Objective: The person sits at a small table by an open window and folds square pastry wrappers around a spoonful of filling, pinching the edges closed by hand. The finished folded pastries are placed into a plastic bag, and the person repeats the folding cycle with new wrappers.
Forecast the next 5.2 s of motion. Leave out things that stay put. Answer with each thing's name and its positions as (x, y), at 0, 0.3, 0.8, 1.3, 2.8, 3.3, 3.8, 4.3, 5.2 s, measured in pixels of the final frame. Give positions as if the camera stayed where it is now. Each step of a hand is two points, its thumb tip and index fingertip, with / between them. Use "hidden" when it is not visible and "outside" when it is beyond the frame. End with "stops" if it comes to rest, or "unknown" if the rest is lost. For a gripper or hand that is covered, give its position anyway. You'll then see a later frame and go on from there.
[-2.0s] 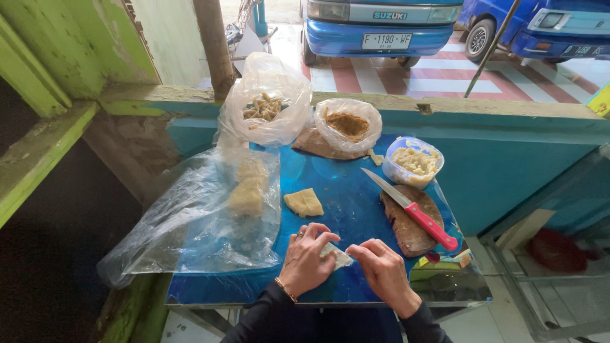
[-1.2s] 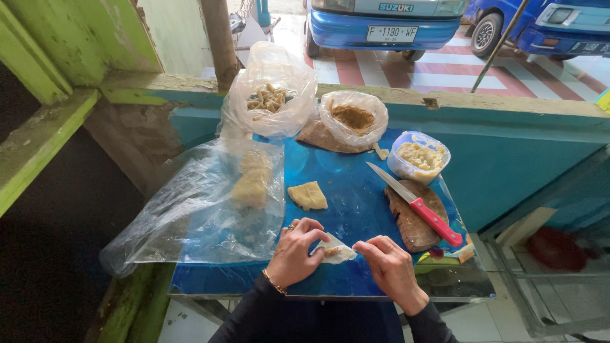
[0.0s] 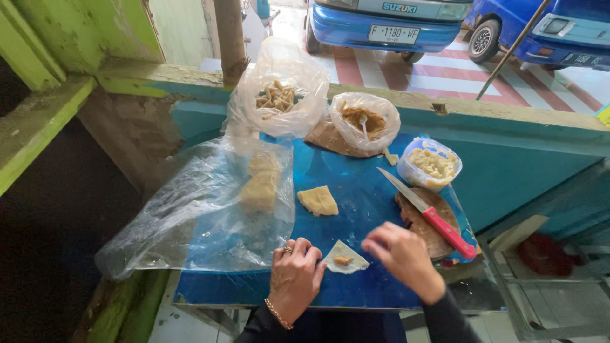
thin pastry wrapper: (344, 259) (348, 261) (345, 261) (348, 260) (344, 253) (345, 252) (349, 251) (341, 233) hidden
left hand: (324, 267)/(318, 261) (332, 264)/(327, 262) (335, 270)/(326, 264) (340, 264)/(334, 258) (340, 251)/(337, 243) (341, 251)/(340, 251) (342, 250)/(341, 249) (334, 238)/(335, 231) (311, 221)/(313, 215)
right hand: (366, 244)/(370, 244) (367, 265)/(372, 264) (358, 266)/(360, 261) (362, 266)/(356, 257) (350, 265)/(351, 261) (349, 259)/(353, 251) (351, 255)/(351, 250) (340, 249)/(344, 223) (321, 162)/(317, 158)

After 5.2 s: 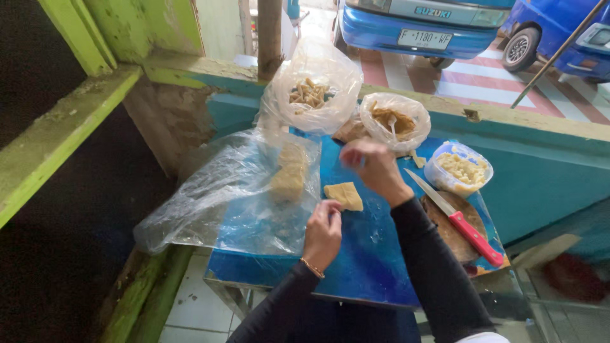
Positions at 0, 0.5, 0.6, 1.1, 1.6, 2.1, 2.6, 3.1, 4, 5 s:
thin pastry wrapper: hidden hidden hidden hidden hidden (352, 181) (391, 173) (373, 206) (375, 207) (384, 201)
small stack of yellow pastry wrappers: (344, 196) (344, 196) (344, 196) (344, 196) (339, 191) (351, 197) (343, 187) stops
left hand: (334, 212)/(337, 207) (347, 216)/(350, 214) (347, 212)/(351, 210) (343, 210)/(345, 204) (327, 205)/(327, 197) (341, 186)/(334, 177) (333, 174)/(331, 165) (359, 196)/(374, 202) (371, 204)/(370, 209) (351, 194)/(350, 197)
right hand: (349, 156)/(345, 152) (316, 104)/(311, 102) (302, 112)/(300, 103) (327, 79)/(323, 70) (344, 202)/(347, 195) (362, 177)/(359, 179) (408, 165)/(402, 164) (374, 218)/(377, 207) (376, 216)/(377, 210) (423, 200)/(416, 198)

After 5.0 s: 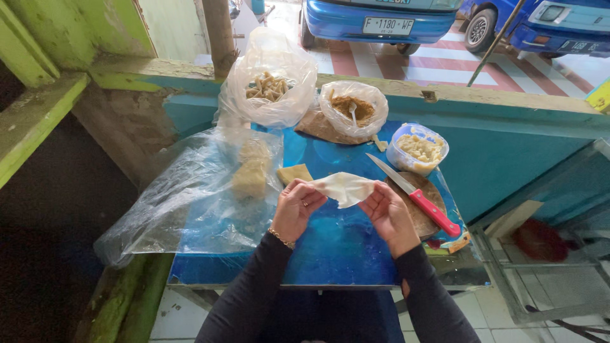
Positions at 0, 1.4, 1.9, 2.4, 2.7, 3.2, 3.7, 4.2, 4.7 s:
thin pastry wrapper: (343, 189) (340, 217) (326, 222) stops
left hand: (309, 185)/(308, 188) (323, 215)/(316, 208) (316, 217)/(313, 211) (317, 222)/(317, 221) (318, 224)/(318, 223) (316, 230)/(322, 220) stops
right hand: (382, 185)/(375, 184) (348, 218)/(349, 213) (332, 218)/(334, 212) (387, 182)/(385, 174) (422, 172)/(421, 161) (426, 167)/(426, 164) (388, 187)/(371, 176) (346, 203)/(327, 192) (349, 190)/(328, 180)

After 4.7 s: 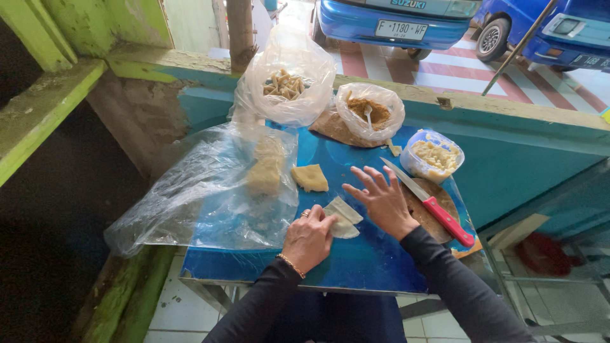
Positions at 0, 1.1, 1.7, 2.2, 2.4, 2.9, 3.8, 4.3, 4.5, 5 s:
small white plastic spoon: (369, 114) (369, 114) (369, 114) (374, 112) (376, 111) (380, 109) (355, 207) (347, 221) stops
thin pastry wrapper: (343, 227) (343, 227) (343, 226) (342, 214) (341, 216) (338, 219) (340, 223) stops
left hand: (329, 232)/(334, 220) (328, 232)/(328, 228) (330, 227)/(331, 223) (330, 222)/(331, 211) (327, 226)/(328, 216) (323, 223)/(317, 221) (322, 222)/(319, 214) stops
right hand: (363, 194)/(343, 183) (368, 205)/(341, 197) (378, 112)/(379, 111) (372, 104)/(376, 100) (370, 110)/(368, 110) (389, 107)/(386, 109) (372, 210)/(364, 208) (363, 225)/(358, 220) stops

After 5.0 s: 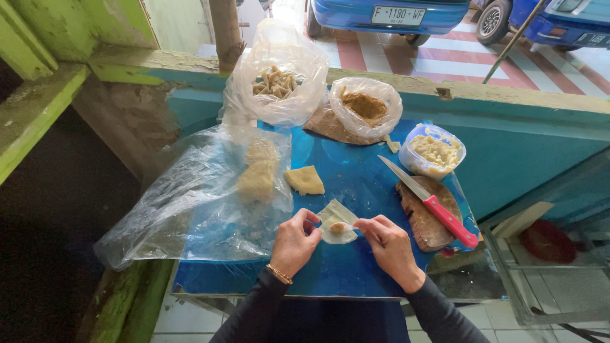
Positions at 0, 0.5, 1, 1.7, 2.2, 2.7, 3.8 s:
small white plastic spoon: (346, 227) (347, 228) (382, 141) (368, 122) hidden hidden hidden
left hand: (319, 230)/(316, 221) (319, 229)/(316, 222) (319, 229)/(315, 222) (325, 233)/(322, 228) (327, 244)/(329, 234) (328, 227)/(328, 226) (329, 221)/(329, 221)
right hand: (363, 229)/(357, 222) (364, 230)/(358, 224) (396, 140)/(391, 137) (348, 241)/(355, 237) (343, 243)/(341, 233) (336, 232)/(338, 226) (334, 226)/(339, 220)

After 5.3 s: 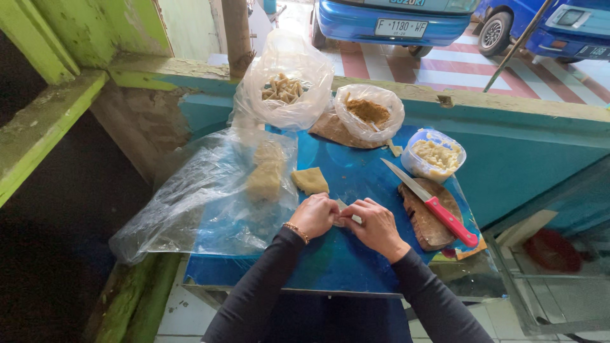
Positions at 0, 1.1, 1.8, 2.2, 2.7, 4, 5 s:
thin pastry wrapper: (340, 217) (340, 208) (339, 203) (341, 204) (435, 94) hidden hidden
thin pastry wrapper: (345, 210) (345, 210) (345, 210) (345, 210) (345, 210) (350, 245) (350, 242)
left hand: (337, 215)/(336, 216) (334, 208)/(333, 207) (341, 206)/(338, 200) (341, 203)/(338, 198) (332, 212)/(323, 204) (334, 243)/(331, 234) (334, 245)/(330, 245)
right hand: (341, 221)/(345, 217) (344, 212)/(343, 209) (345, 209)/(343, 200) (347, 211)/(344, 203) (428, 100)/(441, 92) (371, 250)/(358, 233) (394, 157)/(386, 150)

